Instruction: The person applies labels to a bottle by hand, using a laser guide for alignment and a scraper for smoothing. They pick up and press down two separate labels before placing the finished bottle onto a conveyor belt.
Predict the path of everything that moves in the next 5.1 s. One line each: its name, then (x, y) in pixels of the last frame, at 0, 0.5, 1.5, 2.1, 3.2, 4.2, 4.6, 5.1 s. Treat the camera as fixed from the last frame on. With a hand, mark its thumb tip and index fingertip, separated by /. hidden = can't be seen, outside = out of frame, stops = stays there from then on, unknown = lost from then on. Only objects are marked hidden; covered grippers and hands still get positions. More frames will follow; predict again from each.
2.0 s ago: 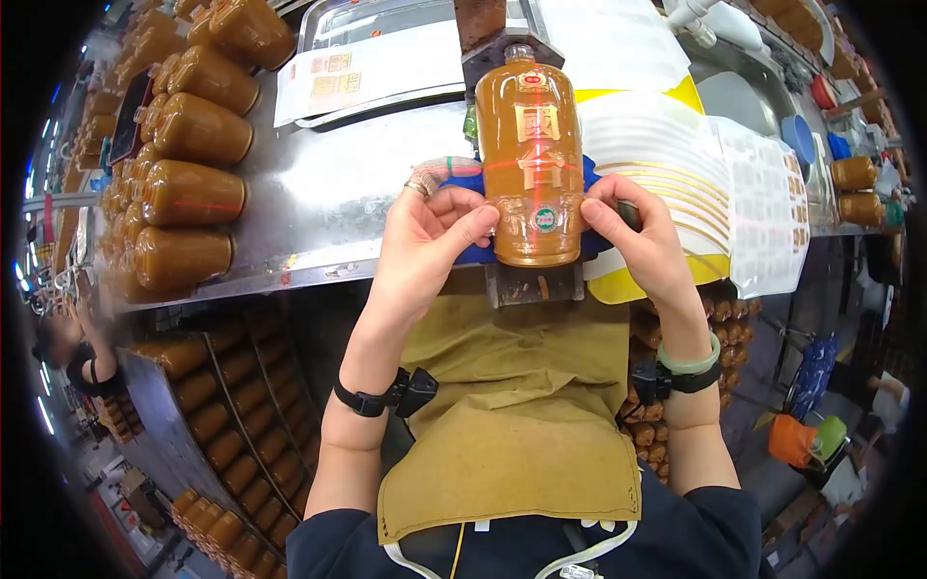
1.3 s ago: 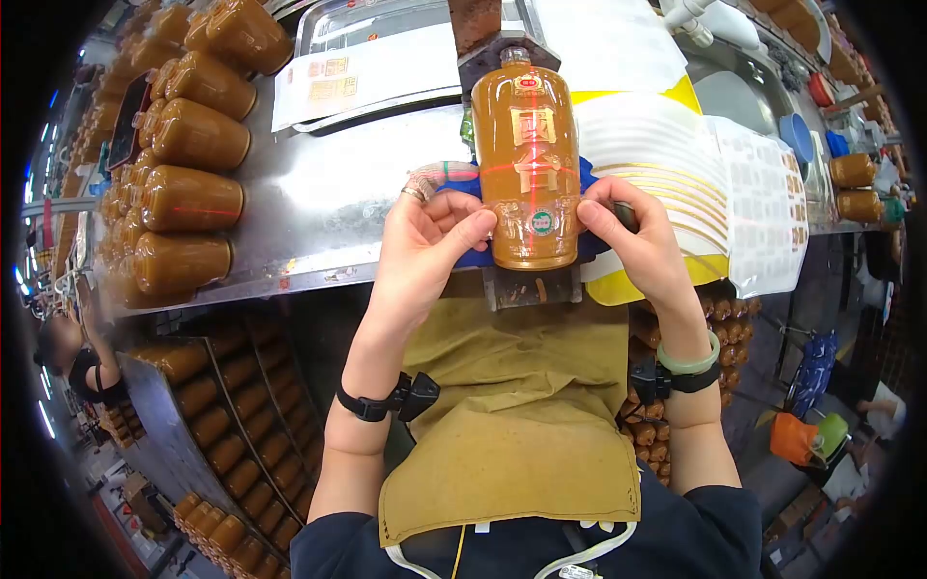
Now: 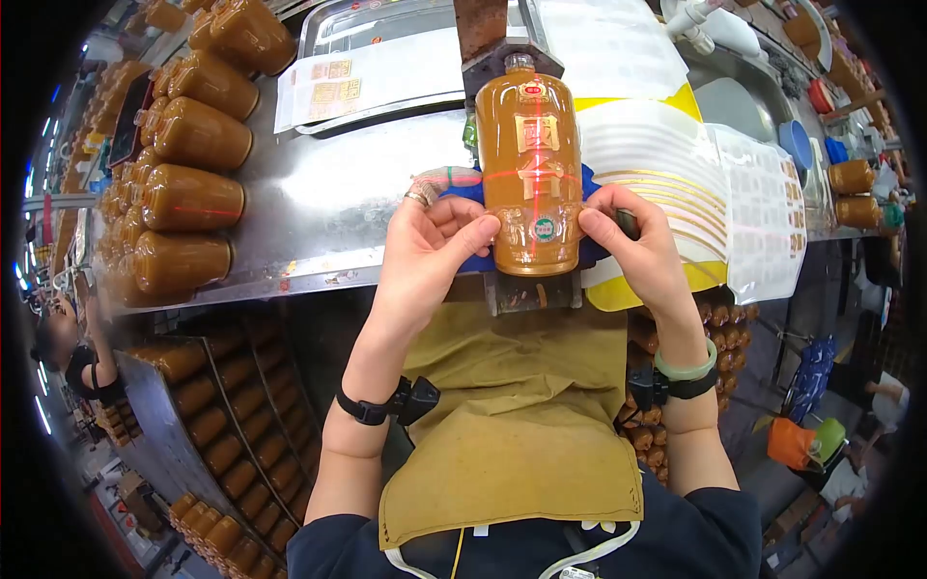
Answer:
dark flat scraper: (626, 224) (611, 221) (600, 248) (616, 216) (594, 222) (601, 236) (592, 235) (526, 275)
large gold-character label with green seal: (537, 168) (539, 166) (499, 157) hidden hidden hidden hidden hidden
right hand: (581, 218)/(582, 223) (627, 207)/(623, 177) (533, 283)/(576, 157) (564, 220)/(574, 164) (591, 211)/(590, 178) (608, 213)/(600, 192) (596, 213)/(597, 188) (559, 283)/(544, 254)

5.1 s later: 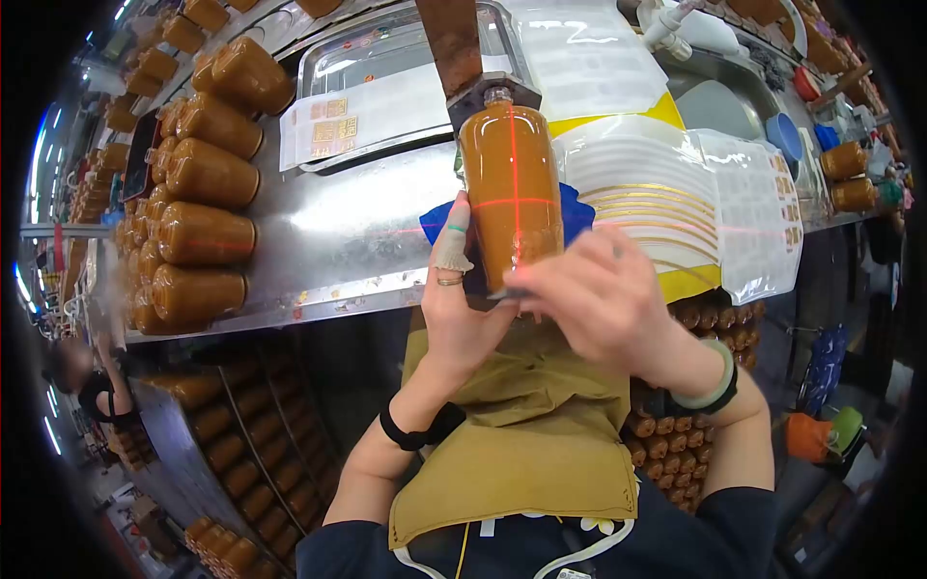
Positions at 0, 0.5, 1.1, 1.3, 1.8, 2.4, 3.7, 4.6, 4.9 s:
dark flat scraper: (511, 294) (538, 167) (536, 177) (521, 230) (593, 172) (607, 233) hidden hidden hidden
large gold-character label with green seal: hidden hidden (551, 203) (547, 179) (524, 190) (524, 191) (531, 178) (496, 190) (489, 192)
left hand: (533, 280)/(468, 201) (546, 281)/(466, 209) (518, 289)/(450, 213) (525, 279)/(462, 210) (506, 282)/(460, 205) (511, 280)/(512, 262) (515, 284)/(466, 219) (531, 282)/(451, 205) (527, 275)/(458, 203)
right hand: (544, 299)/(526, 274) (560, 204)/(556, 181) (572, 195)/(556, 181) (548, 229)/(531, 208) (601, 177)/(603, 158) (615, 220)/(618, 201) (548, 278)/(534, 242) (543, 301)/(527, 293) (547, 312)/(524, 311)

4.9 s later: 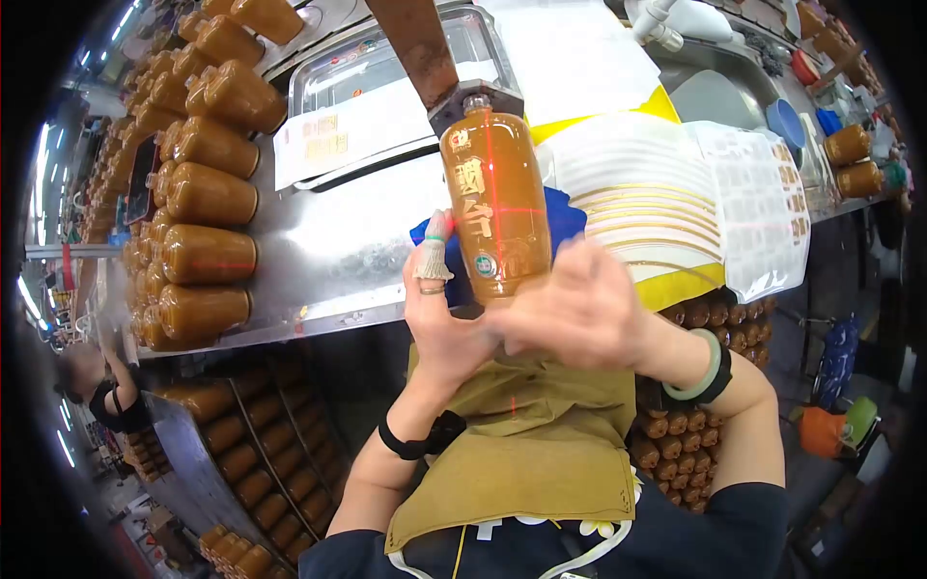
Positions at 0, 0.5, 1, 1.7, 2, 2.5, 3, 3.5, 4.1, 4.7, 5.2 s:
dark flat scraper: hidden (515, 266) (533, 258) (619, 206) (594, 209) (534, 229) (503, 331) (618, 280) (710, 232) (575, 82) (607, 127)
large gold-character label with green seal: (472, 203) (460, 211) hidden hidden hidden (472, 205) (527, 197) hidden hidden hidden hidden
left hand: (517, 285)/(441, 217) (509, 288)/(432, 216) (507, 284)/(437, 219) (521, 289)/(481, 216) (533, 295)/(546, 245) (505, 294)/(445, 221) (512, 289)/(450, 219) (519, 292)/(451, 224) (520, 289)/(470, 224) (477, 290)/(429, 219) (405, 155)/(357, 147)
right hand: (533, 323)/(506, 324) (550, 283)/(527, 286) (563, 248)/(543, 245) (607, 221)/(613, 199) (595, 216)/(603, 187) (565, 255)/(548, 243) (533, 324)/(520, 319) (576, 232)/(569, 213) (678, 225)/(688, 226) (562, 78)/(540, 70) (588, 130)/(562, 114)

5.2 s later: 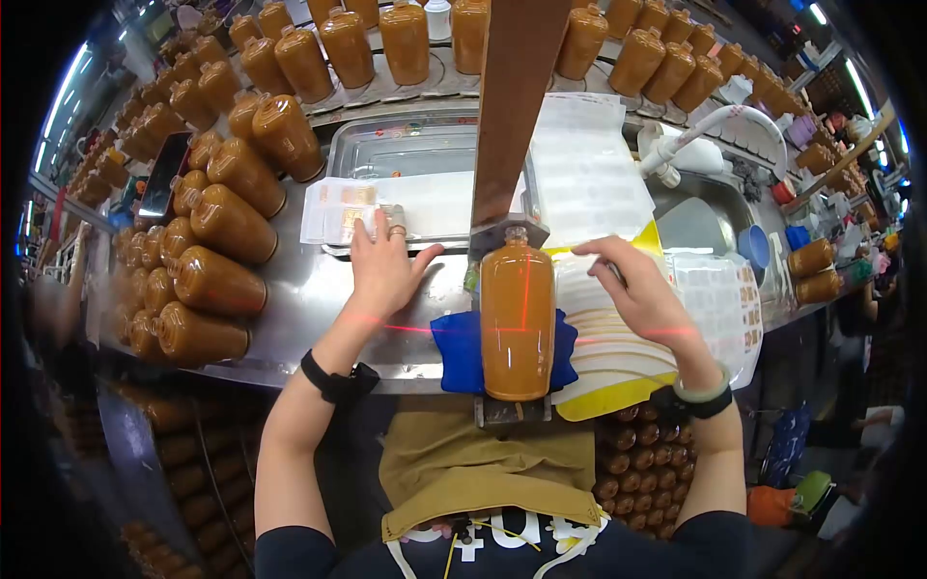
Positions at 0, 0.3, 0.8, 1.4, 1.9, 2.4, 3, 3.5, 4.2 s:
dark flat scraper: (613, 271) (624, 303) (609, 371) (543, 405) (588, 337) (568, 280) stops
small square gold label: hidden hidden hidden (448, 260) (524, 311) (521, 304) stops
small square gold label: hidden (392, 190) (443, 212) stops
left hand: (434, 249)/(388, 228) (445, 225)/(413, 196) (393, 195)/(397, 175) (447, 255)/(434, 212) (515, 310)/(492, 252) (528, 334)/(491, 275) (528, 336)/(491, 283) (529, 337)/(491, 285) (532, 339)/(494, 293)
right hand: (598, 271)/(581, 254) (604, 298)/(590, 280) (577, 363)/(580, 338) (536, 391)/(525, 364) (546, 331)/(557, 299) (517, 285)/(533, 244) (514, 283)/(532, 247) (520, 291)/(534, 246) (519, 292)/(534, 247)

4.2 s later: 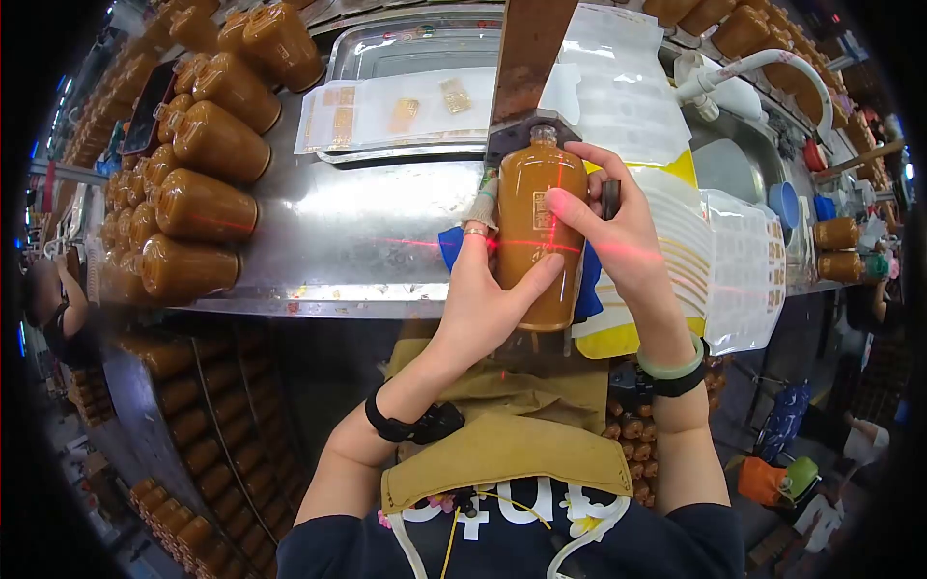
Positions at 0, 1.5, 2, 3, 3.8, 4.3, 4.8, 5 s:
dark flat scraper: (610, 197) (624, 230) (572, 307) (569, 310) (609, 199) stops
left hand: (561, 258)/(517, 202) (532, 238)/(508, 187) (528, 246)/(508, 197) (524, 240)/(501, 186) (554, 251)/(514, 198) (560, 252)/(515, 193) (547, 246)/(511, 187) (547, 243)/(510, 185)
right hand: (548, 201)/(566, 152) (631, 208)/(630, 172) (569, 294)/(571, 267) (572, 294)/(573, 267) (555, 195)/(576, 189) stops

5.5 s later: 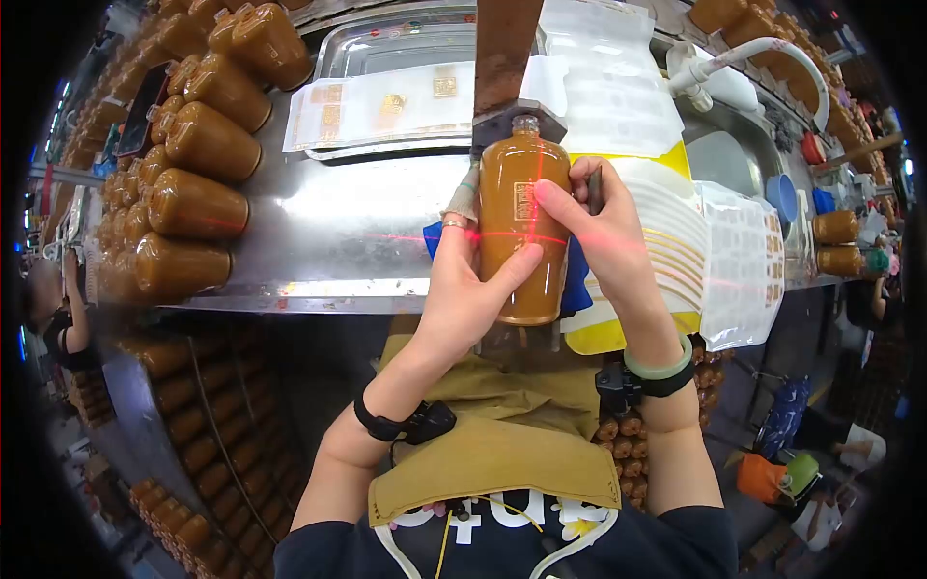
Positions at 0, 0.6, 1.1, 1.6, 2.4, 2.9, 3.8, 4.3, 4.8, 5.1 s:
dark flat scraper: (594, 190) (599, 156) (604, 199) (605, 194) (597, 238) (616, 194) (546, 113) (525, 207) (515, 201) (549, 137)
small square gold label: (529, 207) (531, 208) (532, 209) (532, 208) (532, 209) (531, 210) (506, 204) (522, 206) (540, 208) (552, 209)
left hand: (538, 249)/(496, 180) (538, 246)/(492, 174) (535, 243)/(492, 171) (535, 246)/(494, 173) (518, 205)/(482, 146) (518, 193)/(489, 142) (431, 173)/(467, 163) (511, 351)/(465, 211) (529, 314)/(458, 225) (529, 311)/(461, 224)
right hand: (536, 189)/(560, 178) (617, 156)/(613, 121) (545, 192)/(560, 155) (554, 197)/(572, 154) (541, 245)/(570, 177) (615, 199)/(633, 143) (576, 156)/(567, 129) (569, 233)/(544, 235) (562, 225)/(537, 221) (563, 146)/(557, 124)

